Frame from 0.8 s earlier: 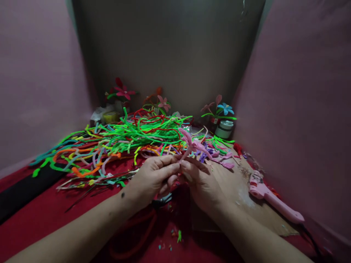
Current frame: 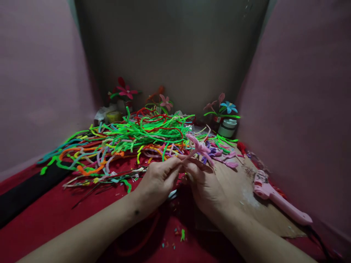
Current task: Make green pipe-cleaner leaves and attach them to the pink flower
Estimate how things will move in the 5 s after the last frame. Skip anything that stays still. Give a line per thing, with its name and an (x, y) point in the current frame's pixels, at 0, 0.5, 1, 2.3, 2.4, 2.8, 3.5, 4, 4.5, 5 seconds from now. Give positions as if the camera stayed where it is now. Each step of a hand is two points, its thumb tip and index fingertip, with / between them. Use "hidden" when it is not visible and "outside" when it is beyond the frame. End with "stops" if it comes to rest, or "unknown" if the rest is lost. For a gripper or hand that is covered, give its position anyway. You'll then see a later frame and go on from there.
pink pipe-cleaner flower: (198, 148) (198, 146) (199, 150) (195, 145) (194, 146) (199, 148) (198, 148) (195, 153) (191, 158) (203, 147)
left hand: (182, 168)/(186, 172) (184, 166)/(185, 173) (179, 173)/(183, 174) (185, 163)/(184, 174) (183, 164)/(181, 173) (183, 173)/(184, 174) (179, 168)/(184, 167) (182, 166)/(185, 174) (179, 172)/(179, 183) (185, 170)/(187, 176)
right hand: (186, 164)/(180, 156) (186, 164)/(181, 158) (186, 164)/(181, 157) (184, 164)/(177, 158) (184, 164)/(178, 157) (185, 164)/(182, 159) (182, 165)/(177, 160) (184, 168)/(175, 169) (187, 170)/(178, 177) (191, 158)/(184, 158)

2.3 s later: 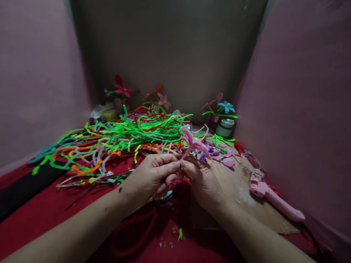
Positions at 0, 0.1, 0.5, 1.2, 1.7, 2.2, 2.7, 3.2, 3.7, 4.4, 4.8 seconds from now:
pink pipe-cleaner flower: (193, 145) (192, 145) (197, 147) (195, 148) (192, 152) (189, 157) (201, 146) (200, 146) (193, 151) (190, 143) (193, 144)
left hand: (183, 162)/(181, 173) (181, 163)/(178, 172) (180, 172)/(182, 173) (177, 167)/(182, 167) (180, 165)/(182, 173) (176, 172)/(177, 182) (182, 169)/(184, 175) (182, 172)/(181, 165) (179, 170)/(181, 169) (177, 166)/(182, 162) (182, 163)/(179, 177)
right hand: (182, 163)/(174, 157) (182, 163)/(175, 157) (183, 163)/(179, 158) (180, 164)/(175, 159) (181, 167)/(172, 169) (184, 169)/(176, 176) (188, 158)/(181, 157) (188, 156)/(182, 155) (186, 160)/(180, 157) (182, 163)/(174, 160) (186, 159)/(179, 161)

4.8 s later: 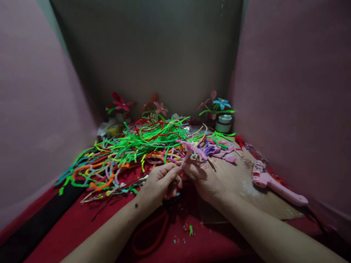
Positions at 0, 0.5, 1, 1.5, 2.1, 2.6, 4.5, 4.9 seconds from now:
pink pipe-cleaner flower: (191, 149) (192, 149) (192, 151) (192, 149) (202, 157) (227, 150) (222, 153) (222, 153)
bundle of thin floral wires: (118, 190) (118, 190) (118, 190) (118, 190) (118, 190) (118, 190) (118, 190) (136, 184)
left hand: (183, 168)/(182, 181) (183, 172)/(182, 174) (178, 175)/(179, 174) (180, 169)/(180, 175) (194, 182)/(195, 191) (186, 175)/(184, 181) (149, 171)/(151, 170) (126, 188)/(129, 189)
right hand: (186, 164)/(180, 166) (185, 164)/(181, 167) (185, 164)/(179, 164) (183, 166)/(175, 165) (196, 174)/(188, 172) (222, 159)/(220, 167) unknown

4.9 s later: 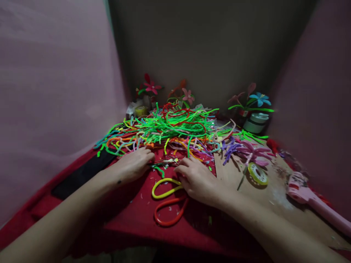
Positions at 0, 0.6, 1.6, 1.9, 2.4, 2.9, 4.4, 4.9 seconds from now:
left hand: (150, 164)/(152, 166) (163, 153)/(165, 155) (152, 154)/(153, 157) (151, 151)/(152, 152) (142, 171)/(143, 173) (136, 169)/(135, 174) (203, 159)/(209, 136) unknown
right hand: (182, 177)/(178, 177) (194, 163)/(187, 162) (172, 171)/(170, 173) (177, 171)/(171, 172) (175, 161)/(173, 161) (176, 160)/(172, 160) (210, 146)/(198, 146) (201, 154)/(196, 159)

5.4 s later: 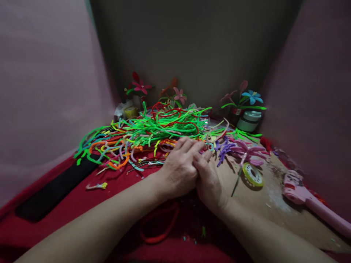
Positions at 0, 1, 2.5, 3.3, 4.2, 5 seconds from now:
green pipe cleaners: hidden hidden hidden hidden (159, 115) (173, 121)
red pipe cleaner: hidden (172, 119) (172, 119) (172, 119) hidden (184, 117)
left hand: (208, 166)/(216, 158) (157, 129)/(159, 122) (164, 124)/(163, 128) (147, 126)/(156, 120) (130, 105)/(135, 103) (160, 132)/(160, 135)
right hand: (195, 155)/(188, 159) (171, 180)/(170, 189) (172, 179)/(174, 190) (175, 167)/(173, 177) (184, 131)/(181, 132) (187, 122)/(183, 126)

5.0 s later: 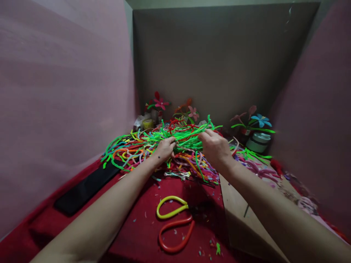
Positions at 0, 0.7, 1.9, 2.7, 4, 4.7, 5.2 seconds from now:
green pipe cleaners: (191, 137) (192, 164) (180, 144) (200, 160) (214, 158) (220, 161) (218, 163)
red pipe cleaner: (199, 133) (226, 156) hidden hidden hidden hidden hidden
left hand: (177, 144)/(178, 148) (188, 144)/(187, 149) (182, 148)/(180, 147) (204, 168)/(199, 174) (195, 168)/(193, 174) (192, 170)/(187, 175) (192, 179)/(187, 181)
right hand: (205, 139)/(200, 142) (207, 163)/(199, 160) (206, 154)/(208, 149) (203, 159)/(200, 164) (251, 141)/(246, 142) (253, 141)/(252, 142) (254, 142)/(251, 141)

